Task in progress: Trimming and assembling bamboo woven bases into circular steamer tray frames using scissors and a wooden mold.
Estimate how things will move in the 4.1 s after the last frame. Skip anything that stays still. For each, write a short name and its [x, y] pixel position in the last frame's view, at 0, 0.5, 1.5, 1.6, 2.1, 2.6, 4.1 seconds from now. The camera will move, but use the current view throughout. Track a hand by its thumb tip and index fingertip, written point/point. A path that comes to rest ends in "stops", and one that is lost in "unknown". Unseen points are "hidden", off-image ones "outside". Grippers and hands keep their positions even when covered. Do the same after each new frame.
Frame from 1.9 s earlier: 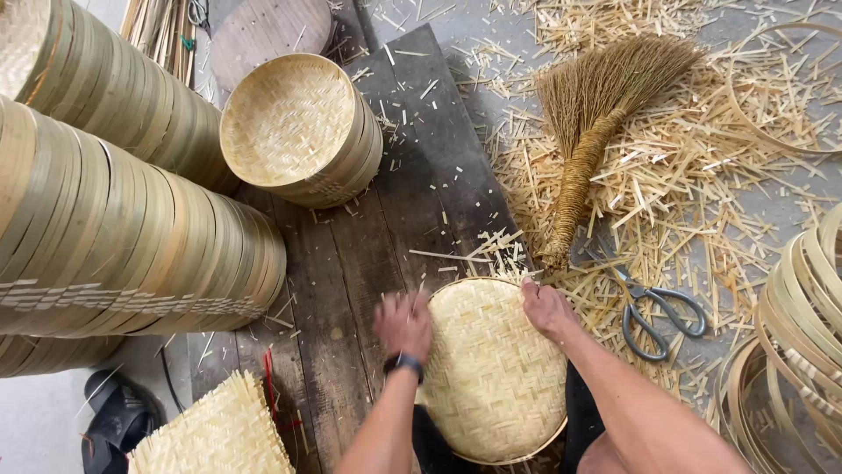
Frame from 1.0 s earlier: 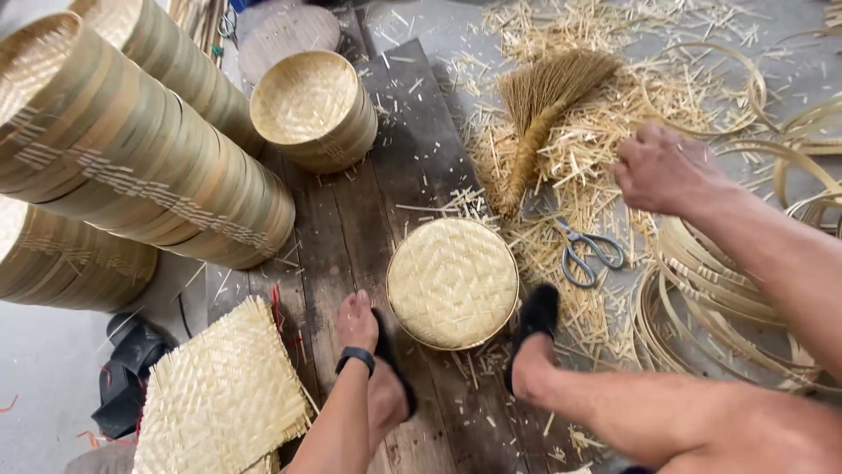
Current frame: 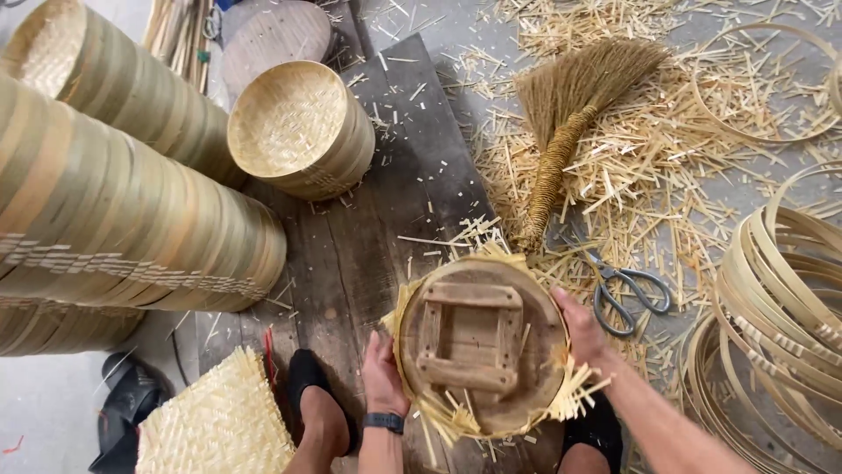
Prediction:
large metal scissors: [610, 276] [609, 257] [585, 334] [581, 328] [566, 309] [553, 301] [562, 291]
left hand: [372, 333]/[404, 324] [484, 272]/[470, 243] [503, 298]/[496, 276] [503, 292]/[495, 270] [495, 288]/[427, 303] [514, 308]/[444, 288] [514, 370]/[498, 302]
right hand: [555, 294]/[537, 286] [610, 303]/[633, 277] [582, 360]/[607, 340] [580, 352]/[605, 336] [563, 330]/[601, 310] [558, 316]/[591, 308] [582, 293]/[593, 296]

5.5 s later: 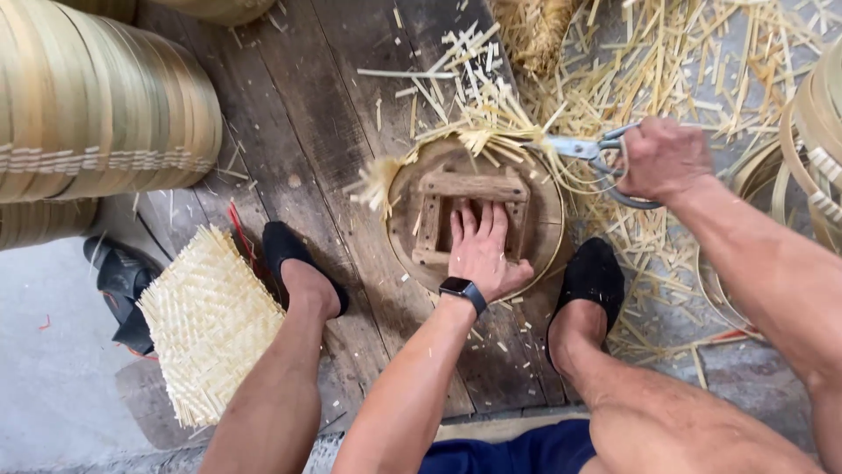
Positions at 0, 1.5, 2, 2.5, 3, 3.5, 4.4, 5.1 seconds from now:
round woven bamboo tray: [475, 219] [471, 223] [470, 222] [468, 215] [473, 215] [485, 220] [499, 222] [492, 234]
round wooden mold: [475, 219] [471, 223] [470, 222] [468, 215] [473, 215] [485, 220] [496, 224] [489, 235]
large metal scissors: [592, 150] [582, 156] [580, 155] [572, 144] [559, 143] [655, 112] [667, 140] [667, 140]
left hand: [525, 263]/[489, 199] [508, 253]/[465, 187] [516, 246]/[474, 181] [500, 262]/[489, 186] [487, 273]/[507, 208] [496, 175]/[495, 155] [440, 175]/[435, 173] [399, 237]/[400, 242]
right hand: [619, 156]/[641, 148] [598, 174]/[627, 151] [591, 164]/[628, 156] [580, 156]/[615, 137] [565, 155]/[599, 128] [640, 140]/[682, 142] [572, 239]/[584, 234] [570, 248]/[576, 240]

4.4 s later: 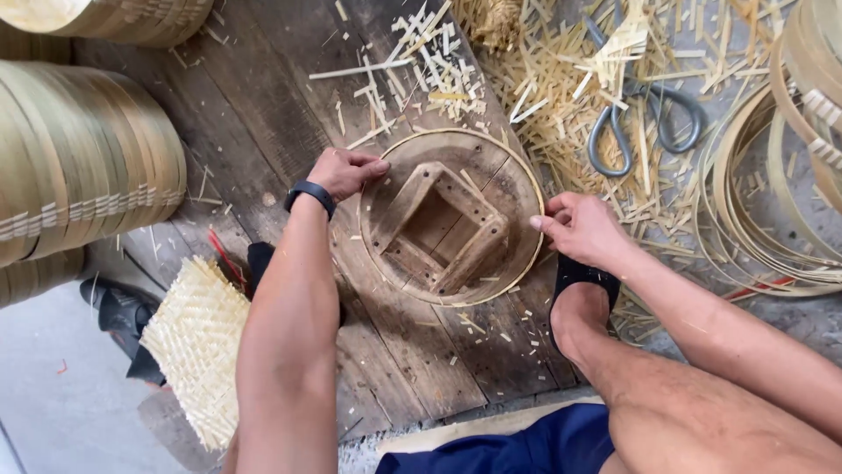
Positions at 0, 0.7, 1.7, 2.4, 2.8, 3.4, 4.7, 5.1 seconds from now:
round woven bamboo tray: [451, 217] [450, 228] [422, 230] [129, 327] [215, 227] [330, 250] [30, 11] hidden
round wooden mold: [449, 220] [447, 229] [421, 228] [420, 246] [453, 226] hidden [428, 221] [421, 207]
left hand: [391, 171]/[387, 169] [364, 240]/[366, 244] [425, 286]/[432, 296] [221, 323]/[221, 243] [83, 267]/[159, 293] [396, 163]/[360, 149] [70, 6]/[73, 12] [139, 145]/[21, 115]
right hand: [534, 221]/[548, 212] [533, 230]/[541, 220] [459, 252]/[470, 187] [507, 169]/[460, 161] [537, 184]/[496, 183] [530, 223]/[507, 242] [546, 235]/[530, 261] [522, 226]/[519, 249]

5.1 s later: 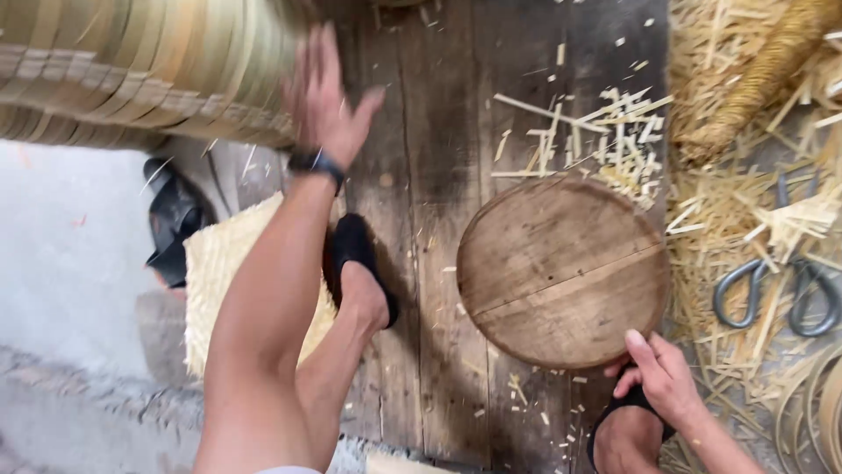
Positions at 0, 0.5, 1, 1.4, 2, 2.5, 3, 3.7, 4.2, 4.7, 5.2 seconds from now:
round wooden mold: [563, 273] [548, 253] [548, 253] [548, 253] hidden hidden hidden hidden hidden hidden hidden
square woven bamboo mat: [230, 283] [211, 277] [230, 297] [140, 453] [553, 254] [563, 260] [560, 255] [546, 240] [558, 253] stops
left hand: [379, 96]/[324, 26] [219, 265]/[213, 272] [194, 291]/[182, 291] [47, 380]/[56, 346] [455, 273]/[437, 248] [467, 293]/[463, 300] [457, 256]/[447, 247] [456, 252]/[435, 237] [451, 243]/[402, 212] [618, 278]/[590, 231] [510, 255]/[573, 254]
right hand: [640, 337]/[618, 352] [585, 356]/[570, 356] [593, 341]/[580, 344] [638, 338]/[641, 308] [670, 302]/[674, 301] [548, 327]/[550, 275] [554, 320]/[557, 269] outside outside unknown

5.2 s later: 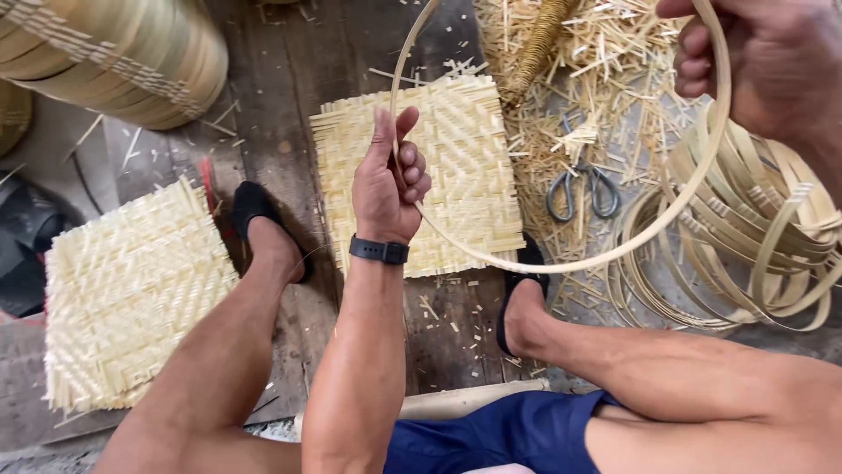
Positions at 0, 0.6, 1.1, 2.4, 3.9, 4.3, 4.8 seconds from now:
thin bamboo hoop: [559, 112] [508, 236] [515, 212] [475, 89] [409, 177] [416, 190] [432, 202]
left hand: [377, 114]/[420, 114] [387, 184]/[405, 214] [403, 163]/[409, 196] [342, 156]/[373, 175] [326, 205]/[319, 199] [336, 209]/[330, 204] [357, 217]/[352, 212]
right hand: outside/[682, 16] [427, 185]/[484, 160] [438, 143]/[513, 124] [640, 74]/[633, 43] [480, 170]/[487, 159] [497, 177]/[503, 178] [512, 182]/[519, 178]

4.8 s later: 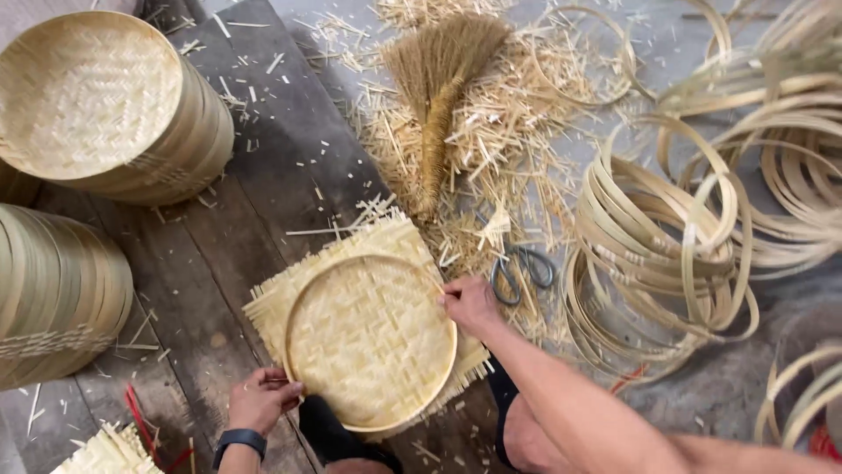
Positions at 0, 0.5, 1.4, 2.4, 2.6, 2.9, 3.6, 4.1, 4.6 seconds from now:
square woven bamboo mat: [368, 323] [368, 323] [343, 316] [342, 330] [346, 332] [340, 341] [353, 338] [357, 343] [353, 364]
thin bamboo hoop: [370, 342] [365, 333] [344, 332] [341, 331] [346, 333] [340, 342] [353, 340] [357, 343] [351, 360]
left hand: [296, 386]/[289, 382] [291, 375]/[286, 367] [299, 263]/[301, 250] [314, 239]/[308, 259] [299, 248]/[288, 247] [263, 275]/[263, 288] outside/[129, 460] [237, 387]/[261, 370] [236, 376]/[242, 377]
right hand: [439, 300]/[444, 292] [434, 289]/[439, 280] [346, 364]/[326, 348] [368, 234]/[376, 271] [369, 237]/[379, 274] [368, 239]/[382, 275] [470, 217]/[488, 218] [437, 268]/[434, 307] [418, 295]/[417, 300]

